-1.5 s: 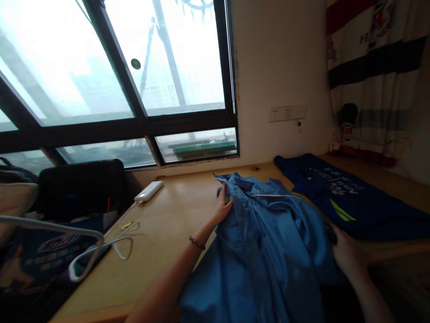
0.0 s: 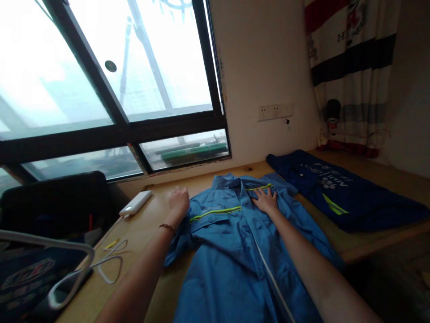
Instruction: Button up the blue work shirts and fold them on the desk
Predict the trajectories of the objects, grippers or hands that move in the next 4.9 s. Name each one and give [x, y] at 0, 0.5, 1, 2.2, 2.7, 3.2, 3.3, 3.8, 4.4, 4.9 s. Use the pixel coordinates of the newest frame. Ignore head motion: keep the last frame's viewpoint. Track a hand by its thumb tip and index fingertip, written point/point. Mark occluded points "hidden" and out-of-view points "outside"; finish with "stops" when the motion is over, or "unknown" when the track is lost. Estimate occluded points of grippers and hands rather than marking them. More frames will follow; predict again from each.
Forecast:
left hand: [194, 193]/[193, 194] [230, 205]/[230, 197] [227, 200]/[227, 196] [226, 202]/[229, 200] [228, 198]/[228, 197] [227, 199]/[226, 198] [227, 199]/[226, 197] [226, 196]/[227, 197] [225, 197]/[222, 198] [224, 197]/[219, 197]
right hand: [251, 198]/[254, 190] [253, 197]/[254, 190] [233, 212]/[228, 207] [240, 195]/[237, 195] unknown

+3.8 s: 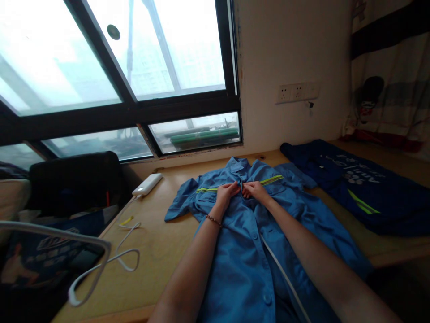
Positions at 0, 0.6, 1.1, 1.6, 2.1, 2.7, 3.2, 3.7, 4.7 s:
left hand: [238, 184]/[239, 185] [237, 185]/[234, 186] [236, 185]/[231, 184] [236, 185]/[229, 183] [238, 180]/[233, 179] [241, 186]/[240, 183] [244, 201]/[242, 200] [244, 194]/[242, 192] [245, 190]/[242, 193]
right hand: [244, 186]/[242, 192] [244, 189]/[237, 185] [245, 189]/[238, 181] [244, 191]/[237, 182] [247, 203]/[244, 196] [255, 191]/[252, 191] [256, 190]/[253, 188] [253, 193]/[250, 191] [249, 195]/[245, 192]

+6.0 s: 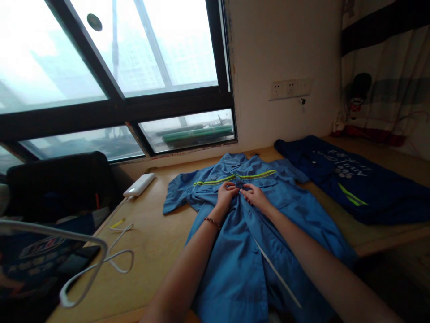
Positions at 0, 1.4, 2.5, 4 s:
left hand: [241, 189]/[234, 185] [242, 197]/[241, 198] [246, 200]/[243, 200] [244, 199]/[238, 194]
right hand: [241, 192]/[242, 187] [253, 198]/[250, 198] [249, 197]/[244, 201] [244, 199]/[243, 191]

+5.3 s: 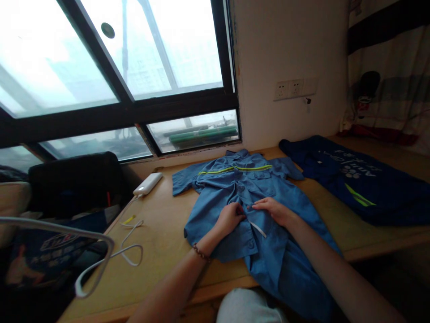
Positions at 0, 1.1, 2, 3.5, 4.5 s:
light blue work shirt with yellow stripe: [251, 206] [251, 206] [251, 205] [252, 205] [246, 198]
left hand: [244, 218]/[244, 214] [246, 209]/[242, 209] [244, 207]/[239, 208] [246, 212]/[245, 206] [234, 203]/[229, 194]
right hand: [253, 209]/[250, 209] [250, 206]/[247, 209] [247, 215]/[242, 210] [248, 202]/[251, 206] [247, 200]/[251, 200]

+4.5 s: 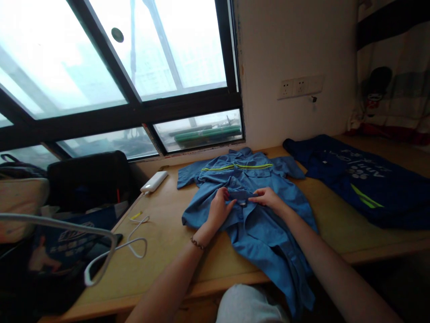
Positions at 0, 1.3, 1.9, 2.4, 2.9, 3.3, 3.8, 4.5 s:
left hand: [237, 202]/[231, 193] [242, 207]/[238, 208] [241, 204]/[237, 205] [237, 196]/[235, 203] [235, 201]/[232, 201] [233, 203]/[230, 200] [235, 201]/[230, 197] [234, 198]/[235, 200]
right hand: [250, 199]/[253, 199] [248, 200]/[245, 203] [246, 202]/[246, 205] [243, 200]/[240, 204] [243, 199]/[237, 200] [242, 202]/[235, 198] stops

